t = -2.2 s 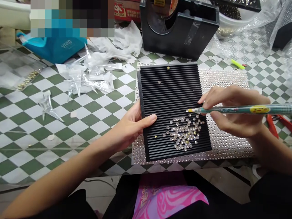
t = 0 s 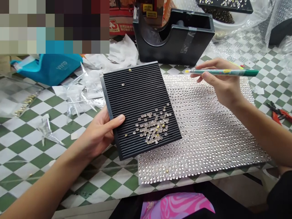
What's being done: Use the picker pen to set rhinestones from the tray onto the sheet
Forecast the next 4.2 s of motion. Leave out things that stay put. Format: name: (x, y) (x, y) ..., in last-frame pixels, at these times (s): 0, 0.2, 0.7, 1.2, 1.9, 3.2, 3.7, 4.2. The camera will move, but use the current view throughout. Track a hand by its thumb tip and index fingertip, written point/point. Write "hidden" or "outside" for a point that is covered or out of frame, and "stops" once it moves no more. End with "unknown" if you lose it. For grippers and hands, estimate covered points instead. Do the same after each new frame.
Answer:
green picker pen with yellow tip: (222, 72) (212, 73) (208, 73) (200, 52) (197, 55) (222, 69) (203, 118) (213, 80)
left hand: (130, 116)/(126, 105) (128, 118)/(126, 106) (129, 119)/(128, 107) (127, 118)/(127, 106) (127, 123)/(127, 105) (127, 118)/(128, 103) (127, 119)/(132, 104) (130, 117)/(132, 104)
right hand: (198, 74)/(197, 69) (193, 73)/(192, 70) (190, 72)/(189, 73) (180, 55)/(188, 59) (176, 59)/(185, 62) (195, 73)/(196, 72) (184, 118)/(175, 123) (202, 79)/(196, 78)

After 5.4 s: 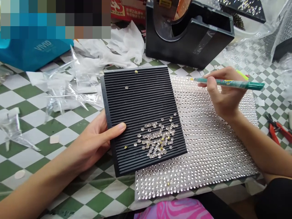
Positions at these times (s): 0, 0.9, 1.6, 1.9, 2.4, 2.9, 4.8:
green picker pen with yellow tip: (227, 83) (225, 82) (224, 80) (224, 81) (222, 122) (226, 118) (223, 113)
left hand: (134, 126)/(130, 109) (135, 127)/(132, 107) (134, 127)/(132, 106) (133, 123)/(132, 106) (131, 122)/(134, 104) stops
right hand: (207, 77)/(205, 82) (205, 77)/(204, 81) (205, 75)/(203, 79) (204, 76)/(202, 79) (200, 118)/(195, 121) (209, 110)/(202, 113) (200, 109)/(193, 110)

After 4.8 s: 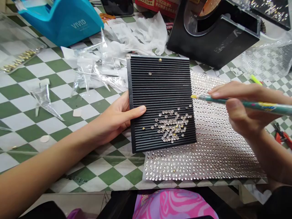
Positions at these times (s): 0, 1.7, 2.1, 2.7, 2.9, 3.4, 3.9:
green picker pen with yellow tip: (244, 104) (240, 110) (244, 105) (241, 113) (242, 113) (241, 112) (242, 79)
left hand: (152, 112)/(153, 90) (151, 105)/(153, 89) (152, 108)/(153, 88) (152, 109)/(152, 90) (153, 110)/(153, 89) (154, 109)/(154, 91) (155, 108)/(154, 92)
right hand: (219, 101)/(214, 99) (217, 104)/(208, 104) (216, 104)/(208, 104) (209, 108)/(200, 111) (209, 107)/(200, 109) (209, 106)/(199, 108) (221, 72)/(216, 73)

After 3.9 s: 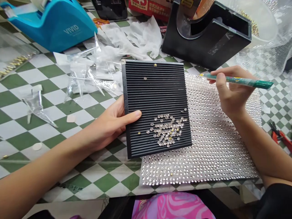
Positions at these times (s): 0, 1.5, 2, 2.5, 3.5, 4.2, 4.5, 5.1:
green picker pen with yellow tip: (236, 80) (243, 98) (237, 106) (236, 109) (240, 90) (227, 78) (238, 109) (232, 121)
right hand: (216, 74)/(211, 75) (222, 91)/(214, 90) (215, 101)/(205, 101) (211, 103)/(202, 105) (222, 84)/(214, 81) (207, 74)/(202, 76) (220, 99)/(209, 104) (210, 114)/(201, 119)

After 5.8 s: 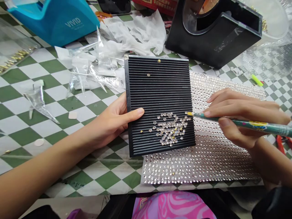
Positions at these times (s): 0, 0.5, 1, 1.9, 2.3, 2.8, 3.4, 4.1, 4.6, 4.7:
green picker pen with yellow tip: (241, 123) (251, 95) (243, 108) (250, 83) (230, 79) (248, 86) (232, 131) (231, 133) (242, 87) (244, 78)
left hand: (148, 108)/(151, 92) (148, 108)/(151, 93) (149, 107)/(152, 92) (150, 110)/(151, 93) (150, 114)/(151, 93) (150, 111)/(152, 92) stops
right hand: (216, 114)/(207, 122) (237, 89)/(226, 89) (216, 103)/(206, 103) (224, 77)/(216, 74) (210, 74)/(204, 75) (220, 82)/(214, 77) (200, 124)/(191, 126) (198, 123)/(186, 126) unknown

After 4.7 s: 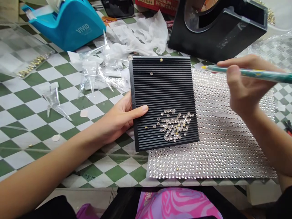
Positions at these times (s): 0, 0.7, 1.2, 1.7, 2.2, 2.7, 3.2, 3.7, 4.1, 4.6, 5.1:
black grooved rhinestone tray: (164, 102) (164, 103) (165, 103) (164, 103) (164, 103) (164, 103) (164, 103) (164, 102) (157, 93) (155, 91) (155, 92)
green picker pen with yellow tip: (248, 73) (245, 71) (231, 120) (233, 89) (234, 68) (236, 68) (229, 119) (244, 74) (232, 68) (223, 73) (225, 72)
left hand: (154, 106)/(155, 91) (155, 108)/(155, 92) (156, 108)/(155, 92) (156, 108)/(156, 91) (154, 109)/(155, 92) (153, 106)/(156, 90) (154, 106)/(156, 90) (154, 107)/(154, 91) (147, 100)/(145, 84) stops
right hand: (227, 70)/(217, 69) (222, 67)/(215, 68) (198, 114)/(187, 119) unknown

